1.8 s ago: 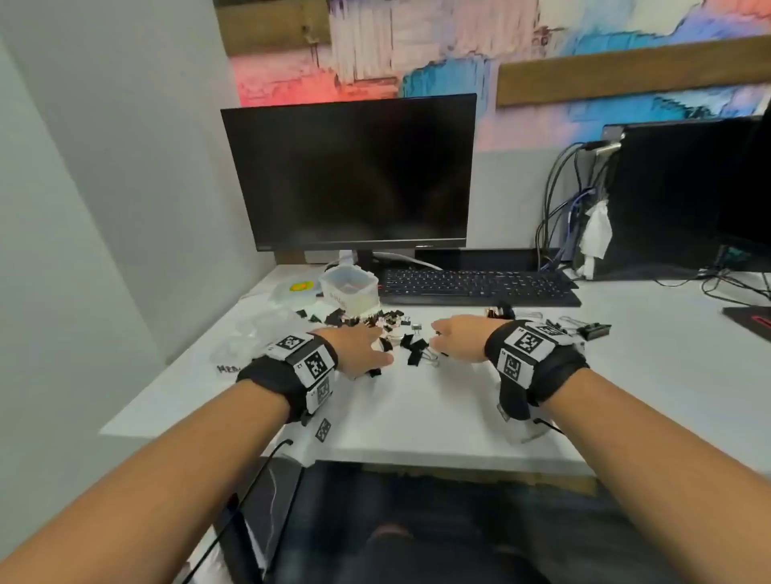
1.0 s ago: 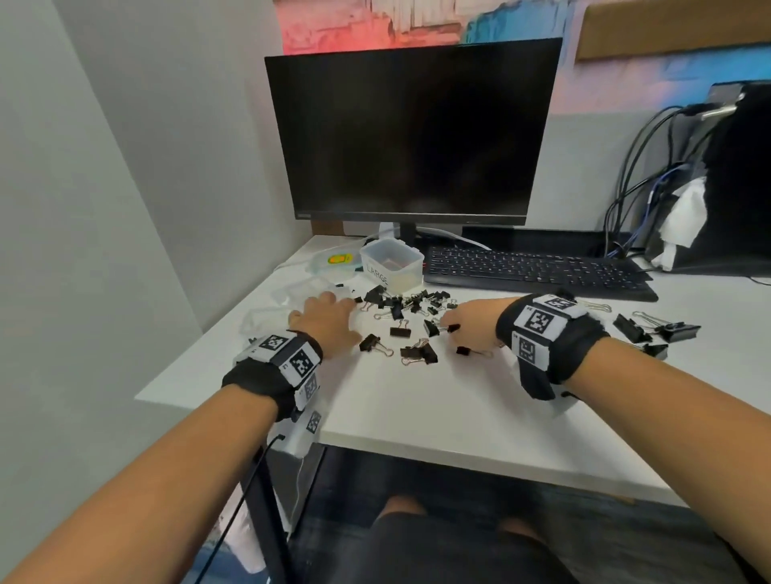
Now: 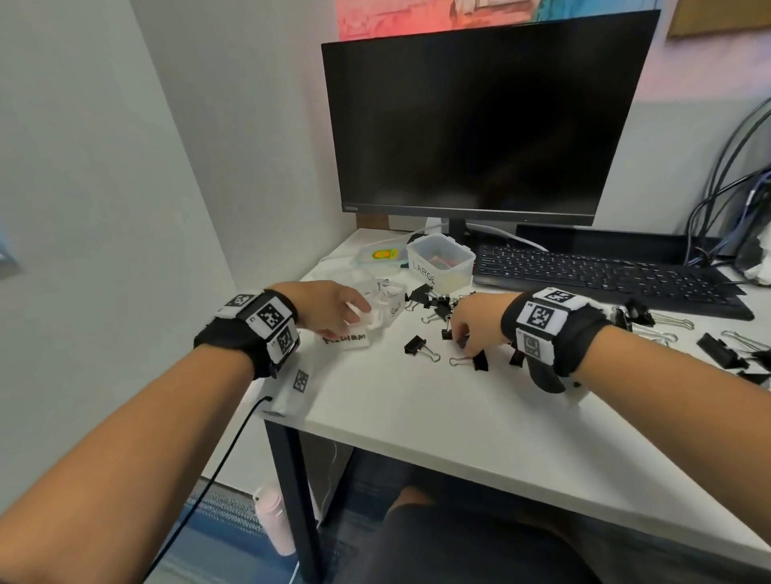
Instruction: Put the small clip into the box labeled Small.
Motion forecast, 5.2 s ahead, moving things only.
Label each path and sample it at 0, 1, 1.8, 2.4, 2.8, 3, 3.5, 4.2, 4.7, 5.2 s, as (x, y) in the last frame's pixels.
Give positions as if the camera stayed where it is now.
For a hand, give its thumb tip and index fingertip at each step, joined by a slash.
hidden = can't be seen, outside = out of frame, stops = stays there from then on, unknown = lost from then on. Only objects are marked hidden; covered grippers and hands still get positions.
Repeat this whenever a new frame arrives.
clear box labeled Small: (383, 301) (383, 301) (383, 301) (383, 301) (383, 301) (383, 301) (383, 301) (404, 252) (406, 266) (405, 270)
clear box labeled Medium: (349, 330) (389, 343) (423, 343) (390, 328) (402, 318) (398, 312) (395, 306) (364, 303) stops
medium black binder clip: (416, 346) (416, 346) (443, 349) stops
medium black binder clip: hidden (473, 317) (486, 332) (480, 332) stops
left hand: (341, 330)/(367, 315) (358, 345)/(357, 344) (401, 351)/(396, 328) (379, 323)/(382, 310) (416, 332)/(423, 311) (410, 330)/(420, 306) (376, 329)/(379, 311) (383, 289)/(380, 290) (373, 328)/(382, 316) (377, 317)/(374, 321)
right hand: (465, 352)/(458, 340) (479, 317)/(469, 323) (496, 317)/(483, 322) (500, 310)/(484, 316) (502, 283)/(480, 282) (489, 290)/(462, 282) (499, 315)/(487, 307) (490, 313)/(482, 309) (498, 317)/(488, 315) (494, 320)/(488, 315)

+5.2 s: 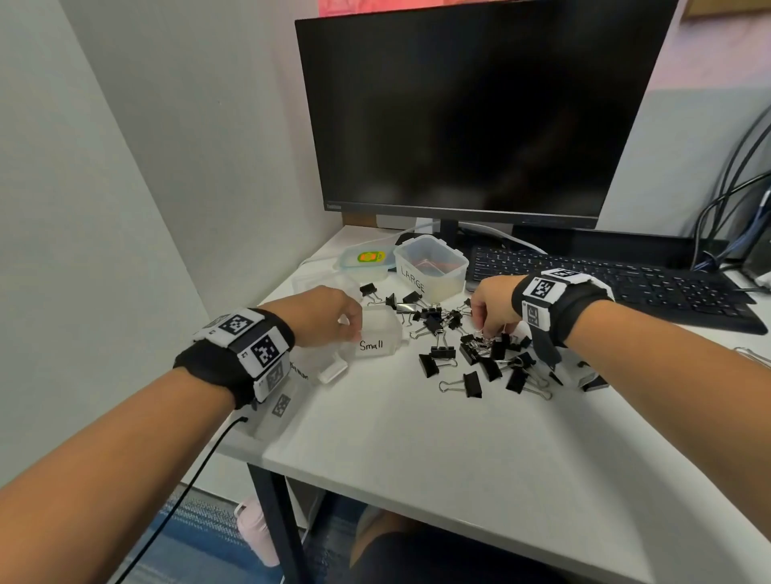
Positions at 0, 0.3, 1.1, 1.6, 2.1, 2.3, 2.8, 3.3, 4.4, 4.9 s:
clear box labeled Small: (375, 332) (393, 326) (425, 383) (433, 349) (437, 348) (433, 346) (427, 349) (428, 350) (481, 379) (484, 384)
left hand: (358, 337)/(356, 341) (375, 328)/(369, 334) (401, 391)/(403, 390) (413, 353)/(414, 355) (423, 331)/(416, 323) (432, 364)/(416, 310) (423, 361)/(417, 322) (423, 367)/(435, 329) (483, 388)/(493, 348) (477, 337)/(488, 334)
right hand: (489, 335)/(482, 329) (491, 331)/(481, 328) (496, 338)/(489, 339) (504, 337)/(495, 338) (476, 301)/(472, 309) (462, 306)/(452, 305) (515, 347)/(498, 337) (515, 346)/(501, 338) (538, 349)/(527, 344) (538, 353)/(524, 344)

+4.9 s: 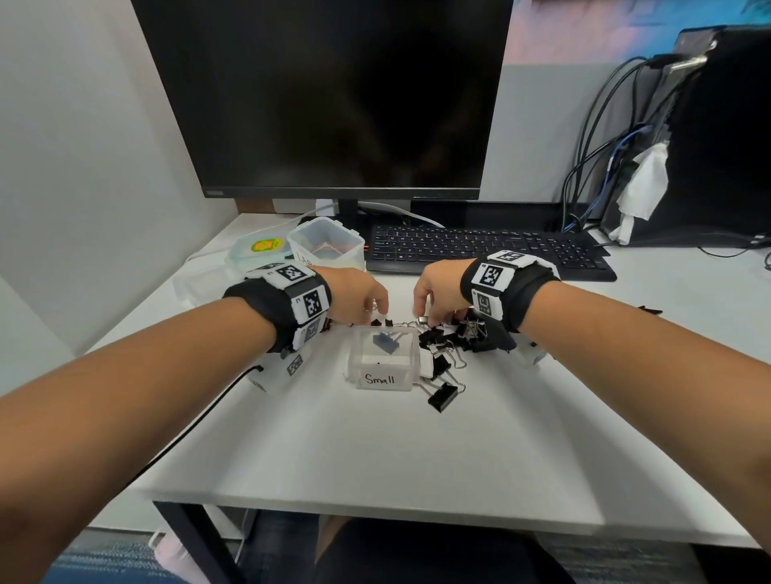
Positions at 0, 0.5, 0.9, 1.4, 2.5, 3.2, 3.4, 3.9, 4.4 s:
small black binder clip: (423, 320) (427, 320) (426, 306) (425, 290) (398, 328) (398, 359) stops
small black binder clip: (388, 323) (388, 323) (388, 323) (391, 326) (377, 297) (380, 365) stops
left hand: (371, 316)/(385, 311) (378, 323)/(379, 323) (381, 317)/(403, 312) (380, 327)/(385, 324) (372, 305)/(372, 303) (341, 335)/(355, 325) (330, 311)/(341, 308) (351, 303)/(365, 301) (353, 315)/(360, 309)
right hand: (432, 324)/(421, 317) (437, 321)/(432, 313) (438, 309)/(434, 304) (433, 291)/(435, 286) (410, 333)/(406, 326) (398, 343)/(385, 331) (415, 310)/(401, 308) (444, 312)/(424, 309) (462, 316)/(443, 311)

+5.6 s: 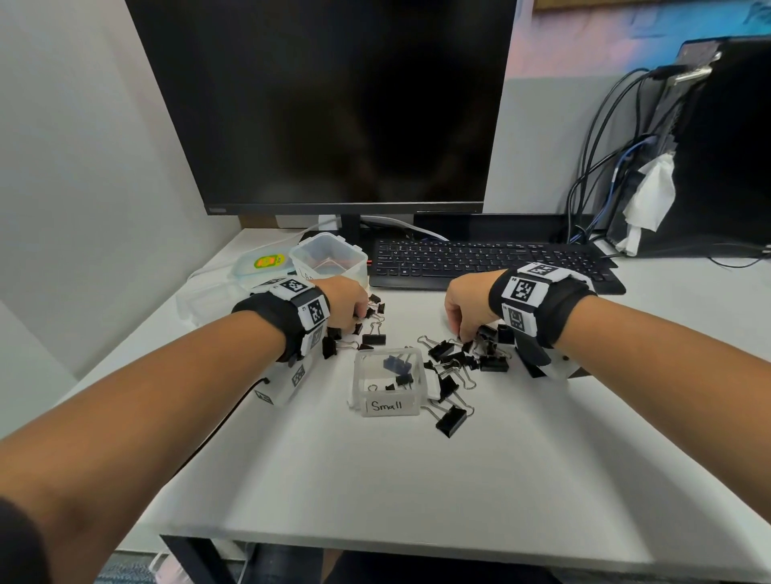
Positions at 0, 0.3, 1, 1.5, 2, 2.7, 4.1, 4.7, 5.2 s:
small black binder clip: hidden hidden (437, 313) (411, 345) hidden hidden hidden hidden hidden
small black binder clip: hidden hidden hidden hidden hidden hidden hidden (408, 350) (404, 378)
small black binder clip: hidden hidden hidden hidden hidden hidden hidden (358, 325) (378, 350)
left hand: (351, 320)/(365, 309) (354, 331)/(364, 321) (385, 330)/(386, 327) (372, 377)/(381, 361) (349, 331)/(352, 328) (351, 321)/(365, 312) (352, 342)/(363, 340) (354, 322)/(359, 321) (374, 351)/(381, 349)
right hand: (461, 337)/(458, 330) (455, 323)/(453, 318) (446, 302)/(438, 312) (414, 347)/(407, 335) (419, 332)/(410, 337) (480, 325)/(462, 326) (462, 334)/(448, 332) (414, 352)/(397, 349) (408, 363)/(406, 356)

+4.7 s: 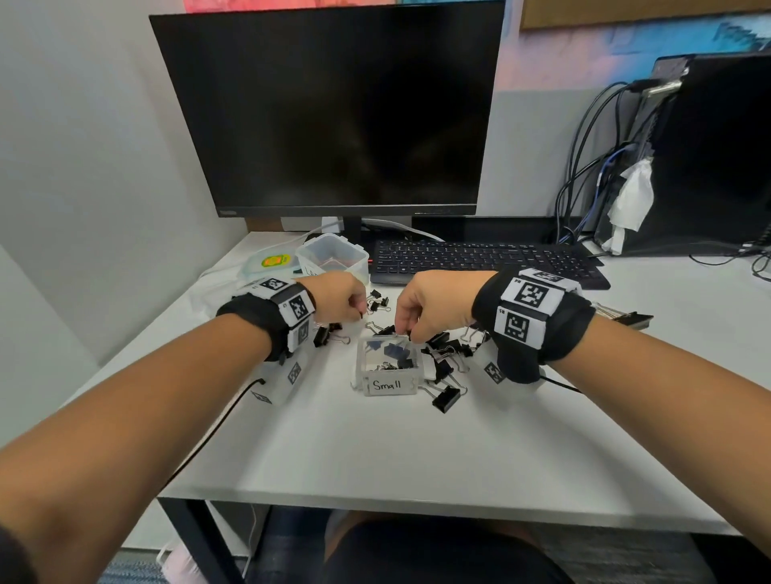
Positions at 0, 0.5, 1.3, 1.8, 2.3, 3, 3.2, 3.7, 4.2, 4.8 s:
clear box labeled Small: (388, 366) (388, 366) (381, 349) (375, 356) (378, 357) (372, 356) (362, 361) (333, 364) (323, 364) (326, 363)
small black binder clip: (406, 335) (403, 360) hidden hidden hidden hidden hidden hidden hidden hidden
small black binder clip: (360, 315) (379, 335) hidden hidden hidden hidden hidden hidden hidden hidden
small black binder clip: hidden hidden hidden hidden hidden (396, 320) (373, 335) hidden hidden hidden
small black binder clip: hidden hidden hidden hidden hidden hidden hidden (366, 335) (350, 335) (328, 334)
left hand: (357, 312)/(361, 312) (375, 335)/(382, 333) (370, 362)/(366, 308) (363, 367)/(362, 327) (356, 388)/(360, 344) (352, 369)/(346, 347) (343, 372)/(336, 352) (307, 381)/(307, 358) (298, 379)/(300, 353) (305, 374)/(299, 349)
right hand: (412, 336)/(397, 334) (407, 347)/(405, 341) (406, 325)/(396, 321) (470, 323)/(460, 326) (470, 360)/(467, 345) (398, 318)/(391, 313) (373, 331)/(367, 328) (371, 322)/(362, 324) (366, 342)/(360, 332) (321, 322)/(324, 323)

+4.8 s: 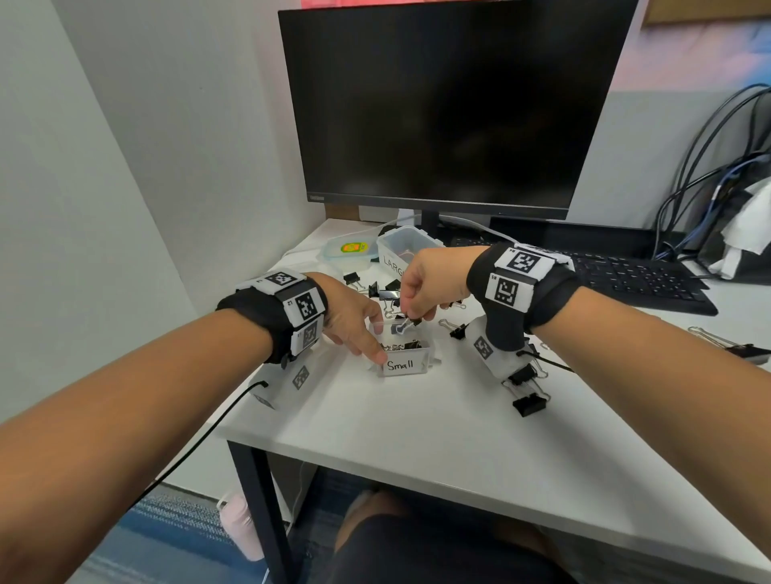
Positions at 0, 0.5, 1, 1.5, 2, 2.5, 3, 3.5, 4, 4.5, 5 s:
clear box labeled Small: (405, 349) (404, 341) (404, 341) (406, 341) (407, 340) (407, 340) (408, 340) (407, 340) (407, 340) (409, 338) (398, 332)
left hand: (387, 357)/(380, 332) (387, 353)/(382, 330) (382, 353)/(381, 331) (385, 357)/(380, 333) (383, 355)/(378, 333) (388, 359)/(378, 337) (389, 356)/(380, 335) (388, 357)/(379, 335) (389, 357)/(379, 337) (396, 354)/(381, 334) (384, 342)/(373, 316)
right hand: (406, 309)/(407, 310) (443, 282)/(442, 287) (455, 308)/(449, 296) (464, 318)/(460, 308) (437, 284)/(431, 285) (433, 284)/(429, 289) (449, 309)/(437, 305) (446, 321)/(437, 307) (448, 326)/(440, 313) (413, 293)/(403, 293) (403, 298)/(396, 301)

